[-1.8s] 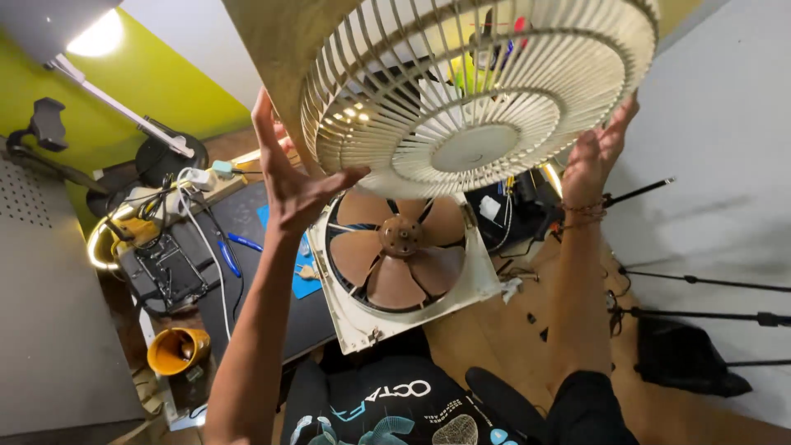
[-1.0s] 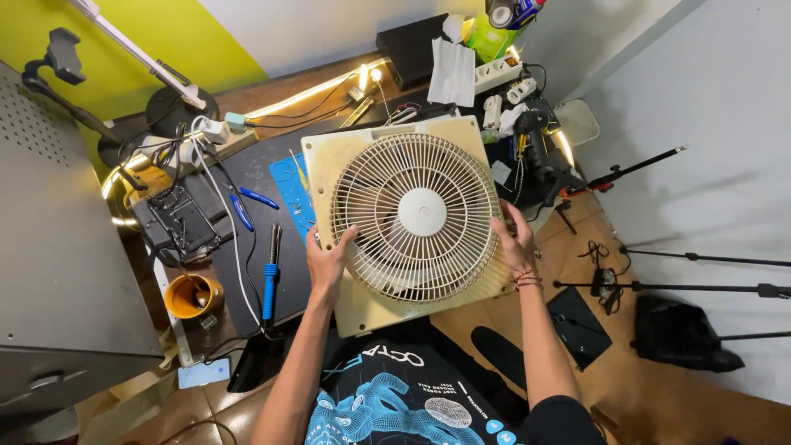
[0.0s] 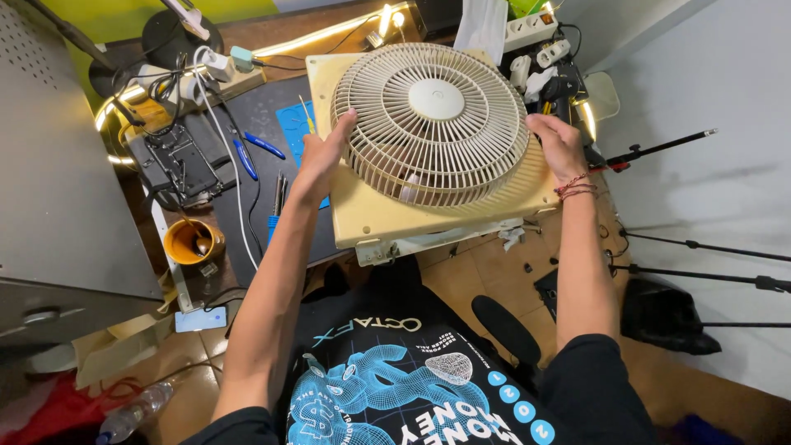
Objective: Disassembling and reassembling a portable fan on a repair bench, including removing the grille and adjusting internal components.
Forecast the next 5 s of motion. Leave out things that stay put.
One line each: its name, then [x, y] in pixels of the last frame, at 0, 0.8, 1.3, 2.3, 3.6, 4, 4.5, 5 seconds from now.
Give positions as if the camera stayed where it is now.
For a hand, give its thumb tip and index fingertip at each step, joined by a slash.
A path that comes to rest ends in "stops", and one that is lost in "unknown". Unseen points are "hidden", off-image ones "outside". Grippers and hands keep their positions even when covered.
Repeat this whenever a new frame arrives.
cream square fan cover with round grille: [434, 114] [448, 115] [425, 122] [426, 156] [432, 153] [423, 147] [431, 144] [424, 146]
left hand: [361, 112]/[322, 142] [379, 108]/[339, 134] [348, 121]/[320, 148] [359, 179]/[335, 177] [364, 194]/[323, 177] [355, 188]/[321, 172] stops
right hand: [529, 116]/[530, 115] [544, 130]/[544, 125] [528, 122]/[526, 118] [518, 156]/[518, 150] [524, 141]/[526, 135] [517, 136]/[517, 132] [518, 140]/[519, 134] [509, 140]/[509, 134]

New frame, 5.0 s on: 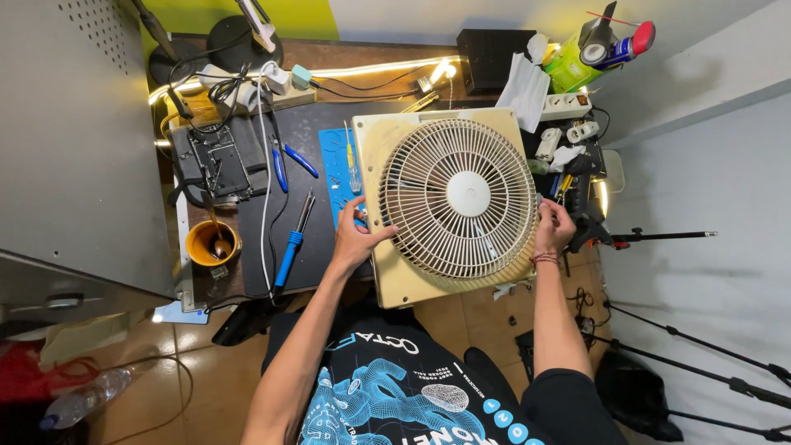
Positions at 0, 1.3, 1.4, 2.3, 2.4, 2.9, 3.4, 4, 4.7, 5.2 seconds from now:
cream square fan cover with round grille: [465, 197] [465, 204] [463, 203] [518, 221] [511, 221] [474, 200] [462, 194] [487, 171] [599, 112] [590, 114]
left hand: [396, 230]/[362, 198] [390, 249]/[365, 210] [387, 248]/[365, 210] [421, 272]/[408, 228] [416, 274]/[404, 229] [383, 256]/[367, 217] [387, 248]/[373, 212] [394, 226]/[377, 195] [431, 99]/[434, 53] [412, 95]/[415, 36]
right hand: [542, 207]/[542, 201] [533, 216]/[532, 207] [535, 214]/[533, 205] [582, 235]/[578, 232] [578, 236]/[574, 233] [555, 214]/[553, 207] [541, 209]/[543, 206] [560, 201]/[561, 194] [659, 193]/[678, 183] [657, 191]/[678, 171]

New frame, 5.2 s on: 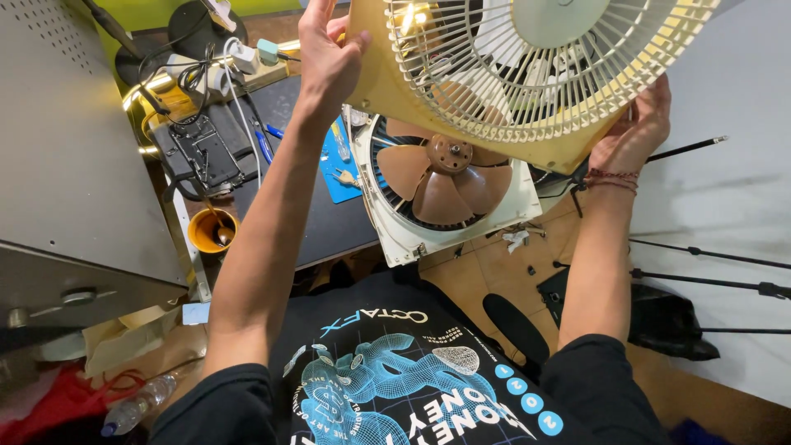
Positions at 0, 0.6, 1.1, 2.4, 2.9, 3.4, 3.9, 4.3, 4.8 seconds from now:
cream square fan cover with round grille: [550, 20] [407, 71] [399, 92] [504, 159] [501, 177] [470, 161] [455, 143] [383, 102] [358, 75]
left hand: [363, 38]/outside [338, 164]/[336, 117] [358, 165]/[357, 141] [395, 206]/[386, 173] [393, 223]/[360, 191] [372, 224]/[352, 192] [368, 213]/[353, 185] [326, 177]/[323, 172] [306, 178]/[306, 161]
right hand: [637, 91]/[657, 67] [576, 122]/[586, 83] [569, 133]/[551, 79] [596, 168]/[589, 172] [574, 188]/[563, 188] [551, 151]/[548, 156] [542, 133]/[541, 133] [511, 79]/[504, 62] [508, 52]/[498, 21]

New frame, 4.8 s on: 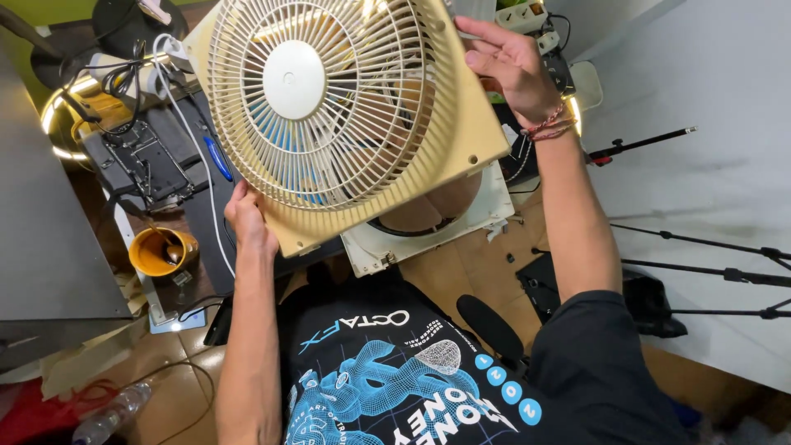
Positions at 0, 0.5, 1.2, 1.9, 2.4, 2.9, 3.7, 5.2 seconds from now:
cream square fan cover with round grille: [305, 84] [425, 130] [420, 149] [420, 154] [421, 155] [425, 154] [418, 157] [418, 158]
left hand: [261, 193]/[259, 174] [350, 196]/[331, 186] [343, 214]/[320, 201] [347, 221]/[324, 209] [346, 225]/[325, 211] [346, 223]/[323, 208] [341, 226]/[320, 210] [337, 223]/[320, 207]
right hand: [467, 61]/[458, 23] [521, 121]/[516, 116] [498, 138]/[499, 136] [496, 139]/[495, 135] [498, 140]/[500, 135] [503, 146]/[502, 140] stops

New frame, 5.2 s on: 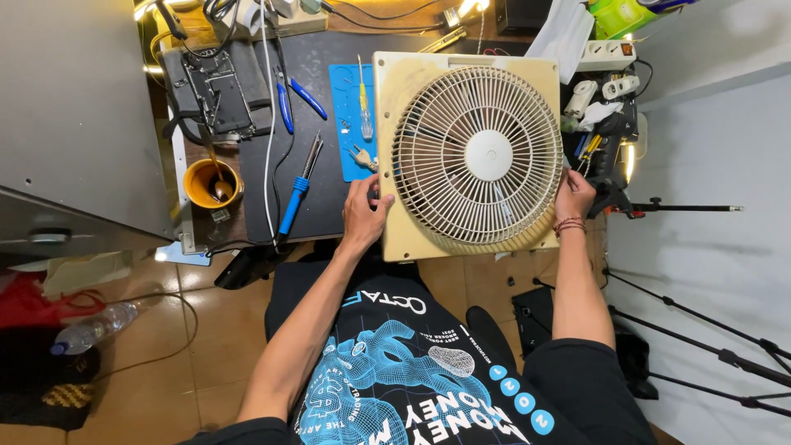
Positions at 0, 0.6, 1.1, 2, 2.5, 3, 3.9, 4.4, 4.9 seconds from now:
cream square fan cover with round grille: [484, 156] [485, 160] [486, 158] [491, 153] [488, 157] [487, 156] [487, 157] [497, 154] [523, 144]
left hand: [393, 197]/[379, 177] [395, 201]/[379, 179] [391, 192]/[377, 174] [393, 174]/[380, 151] [392, 180]/[375, 157] [388, 176]/[373, 155] [381, 117]/[368, 123] [410, 98]/[393, 108] [524, 65]/[531, 36]
right hand: [560, 166]/[562, 165] [561, 171]/[563, 168] [561, 175]/[565, 172] [566, 173]/[569, 170] [565, 172]/[570, 169] [561, 174]/[563, 170] [554, 173]/[555, 170] [581, 143]/[573, 143] [604, 153]/[600, 141]

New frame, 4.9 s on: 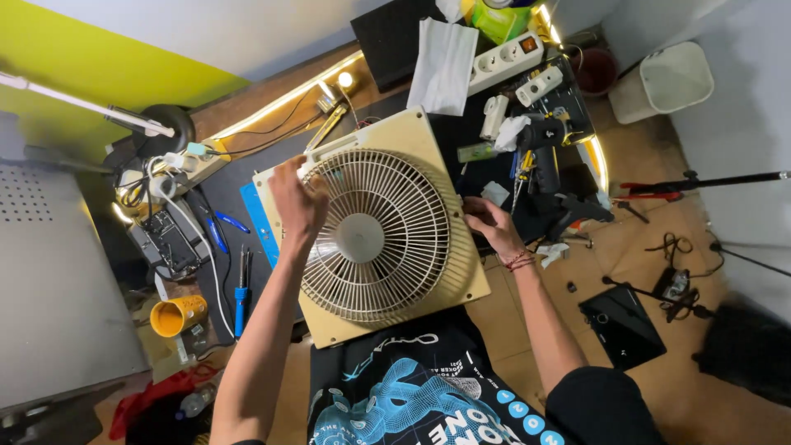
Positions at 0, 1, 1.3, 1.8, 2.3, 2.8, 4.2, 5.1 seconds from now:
cream square fan cover with round grille: [363, 237] [379, 225] [379, 225] [377, 226] [378, 225] [374, 228] [375, 230] [384, 230]
left hand: [316, 182]/[306, 159] [462, 211]/[462, 191] [462, 212]/[466, 187] [459, 209]/[460, 190] [463, 208]/[460, 189] [460, 213]/[460, 184] [459, 213]/[462, 191] [429, 135]/[407, 101]
right hand: [462, 216]/[463, 199] [479, 214]/[475, 190] [475, 214]/[471, 192] [475, 214]/[472, 191] [477, 213]/[473, 189] [476, 212]/[474, 185] [474, 214]/[470, 195] [472, 202]/[474, 171]

